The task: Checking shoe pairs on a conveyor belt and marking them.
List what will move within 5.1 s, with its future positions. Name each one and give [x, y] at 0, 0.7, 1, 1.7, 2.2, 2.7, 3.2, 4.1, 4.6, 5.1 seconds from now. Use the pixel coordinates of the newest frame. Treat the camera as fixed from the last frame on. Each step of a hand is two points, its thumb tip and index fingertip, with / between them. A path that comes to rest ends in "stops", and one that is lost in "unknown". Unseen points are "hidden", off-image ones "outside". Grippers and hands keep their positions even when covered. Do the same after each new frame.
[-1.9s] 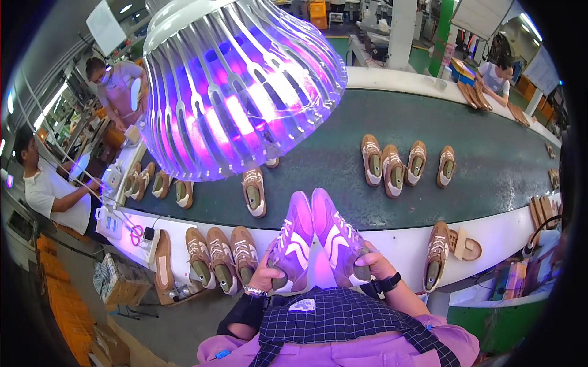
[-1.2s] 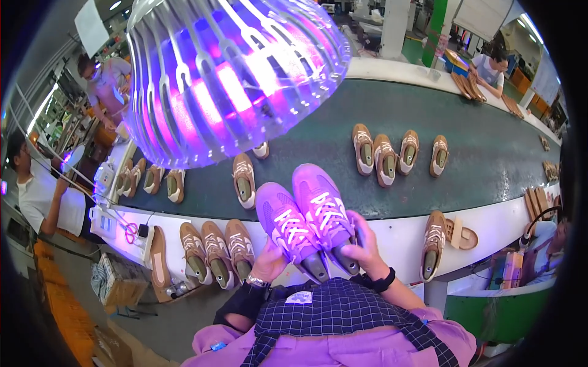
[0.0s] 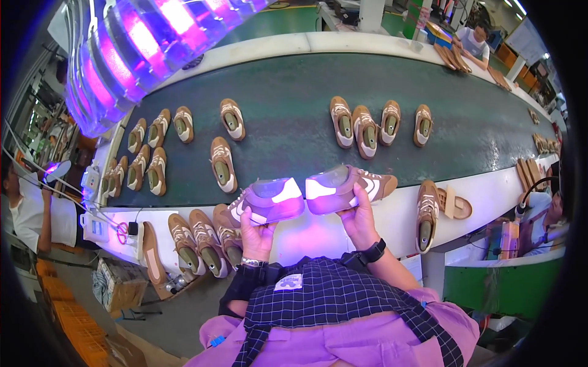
brown sneaker with white stripes: [266, 202] [271, 204] [272, 204] [273, 203] [273, 205] [276, 213] [285, 216] [249, 157] [253, 154] [256, 154]
brown sneaker with white stripes: [349, 189] [349, 190] [350, 191] [350, 191] [352, 193] [350, 195] [346, 204] [341, 199] [283, 124] [263, 131]
left hand: [247, 208]/[257, 199] [252, 208]/[261, 200] [253, 209]/[261, 200] [254, 209]/[262, 201] [253, 210]/[262, 202] [259, 211]/[267, 202] [269, 226]/[272, 228] [247, 176]/[228, 160] [249, 197]/[230, 184] [252, 198]/[232, 182]
right hand: [358, 185]/[348, 179] [358, 187]/[347, 182] [358, 188]/[349, 183] [358, 189]/[349, 183] [359, 190]/[349, 184] [364, 188]/[352, 183] [366, 217]/[367, 219] [349, 226]/[359, 215] [291, 130]/[296, 125] [331, 137]/[341, 133]

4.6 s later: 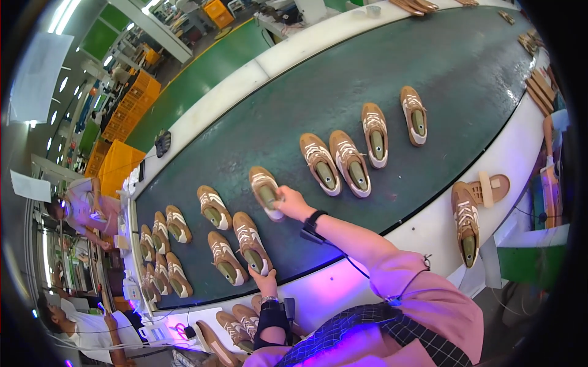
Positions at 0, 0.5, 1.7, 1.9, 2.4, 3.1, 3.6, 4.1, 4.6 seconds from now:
brown sneaker with white stripes: [251, 243] [252, 244] [236, 315] stops
brown sneaker with white stripes: [267, 193] [246, 218] stops
brown sneaker with white stripes: [246, 318] [246, 318] [303, 317] [313, 318] [304, 338] [304, 344] [308, 327] [308, 337] [297, 323]
brown sneaker with white stripes: [320, 163] [316, 159] [362, 258] [354, 282] [348, 291] [342, 293] [349, 303] [352, 307] [378, 268]
left hand: [273, 272]/[252, 265] [275, 273]/[251, 265] [317, 318]/[293, 304] [324, 319]/[302, 298] [319, 336]/[293, 305] [306, 330]/[309, 297] [309, 318]/[316, 290] [308, 327]/[311, 296] [289, 309]/[287, 286]
right hand: [274, 204]/[278, 192] [321, 179]/[329, 169] [380, 273]/[377, 253] [379, 292]/[361, 270] [383, 305]/[357, 276] [379, 312]/[359, 278] [365, 294]/[346, 275] [378, 309]/[349, 297] [389, 262]/[371, 245]

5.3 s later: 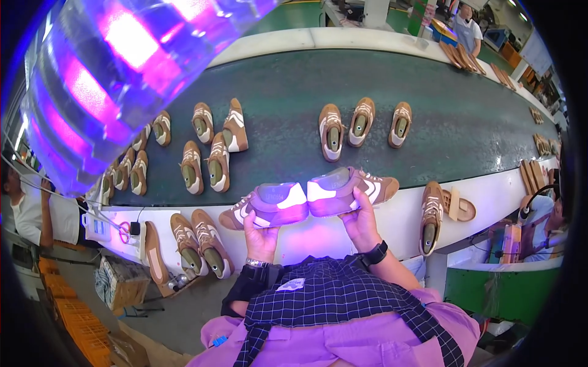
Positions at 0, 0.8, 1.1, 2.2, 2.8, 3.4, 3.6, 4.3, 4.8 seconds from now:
brown sneaker with white stripes: [266, 206] [265, 208] [263, 208] [292, 218] [285, 208] [289, 204] [288, 215] [291, 225] [293, 226]
brown sneaker with white stripes: [350, 191] [349, 193] [351, 192] [355, 213] stops
thin white marking pen: hidden hidden hidden hidden [306, 227] [321, 210] [323, 203] [324, 187] [320, 185]
left hand: [251, 211]/[258, 199] [252, 213]/[258, 201] [252, 212]/[257, 202] [276, 212]/[293, 203] [287, 224]/[273, 182] [287, 224]/[272, 187] [293, 230]/[272, 200] [297, 240]/[285, 214] [299, 242]/[288, 214]
right hand: [357, 188]/[349, 181] [356, 191]/[347, 185] [357, 192]/[348, 183] [321, 234]/[333, 191] [291, 228]/[291, 190] [301, 222]/[299, 187] [308, 225]/[303, 196] [306, 197]/[304, 199] [304, 196]/[306, 195]

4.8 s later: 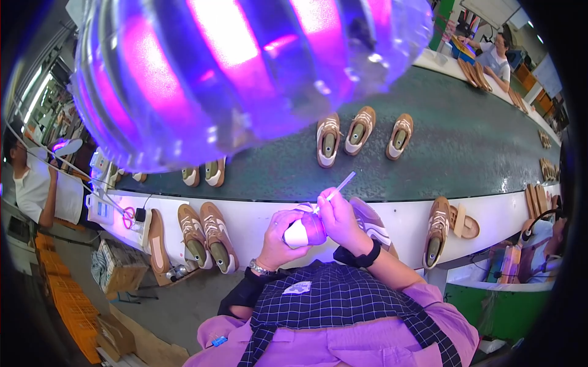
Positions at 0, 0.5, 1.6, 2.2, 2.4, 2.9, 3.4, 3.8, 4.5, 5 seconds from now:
brown sneaker with white stripes: [305, 228] [304, 229] [304, 227] [304, 225] [304, 225] [303, 224] [302, 221] [300, 220] stops
left hand: [310, 245]/[302, 216] [309, 243]/[301, 216] [307, 242]/[300, 214] [306, 241]/[300, 211] [306, 240]/[300, 211] [306, 238]/[299, 210] [305, 236]/[298, 207] stops

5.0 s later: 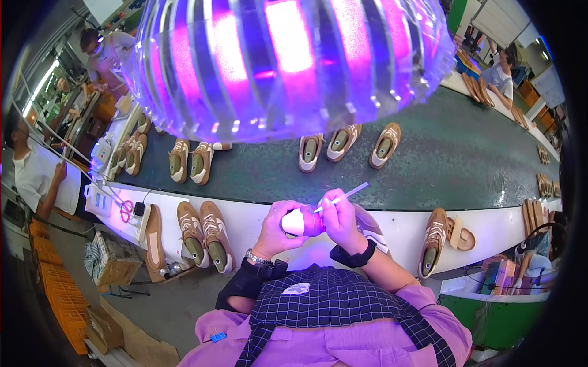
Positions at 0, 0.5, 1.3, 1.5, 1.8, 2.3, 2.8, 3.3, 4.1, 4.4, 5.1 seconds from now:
brown sneaker with white stripes: [302, 221] [301, 220] [300, 218] [300, 218] [300, 216] [299, 215] [298, 212] stops
thin white marking pen: [343, 197] [343, 198] [342, 198] [343, 200] [343, 201] [343, 202] [343, 204] [342, 206] [343, 207] [341, 208] [346, 209]

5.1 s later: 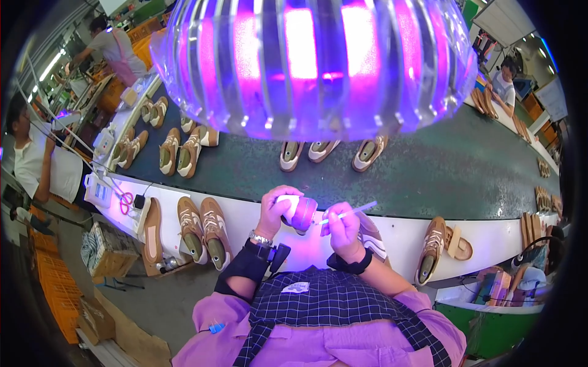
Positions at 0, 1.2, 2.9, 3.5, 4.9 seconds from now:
brown sneaker with white stripes: [298, 211] [301, 212] [271, 228] [277, 235] [273, 208]
brown sneaker with white stripes: [371, 239] [371, 239] [371, 239] [365, 247] [360, 207]
left hand: [288, 202]/[297, 193] [299, 200]/[312, 198] [254, 221]/[271, 215] [261, 229]/[272, 222] [259, 213]/[270, 204]
right hand: [330, 215]/[328, 217] [327, 210]/[326, 209] [325, 242]/[328, 225] [366, 254]/[370, 249] [365, 208]/[355, 200]

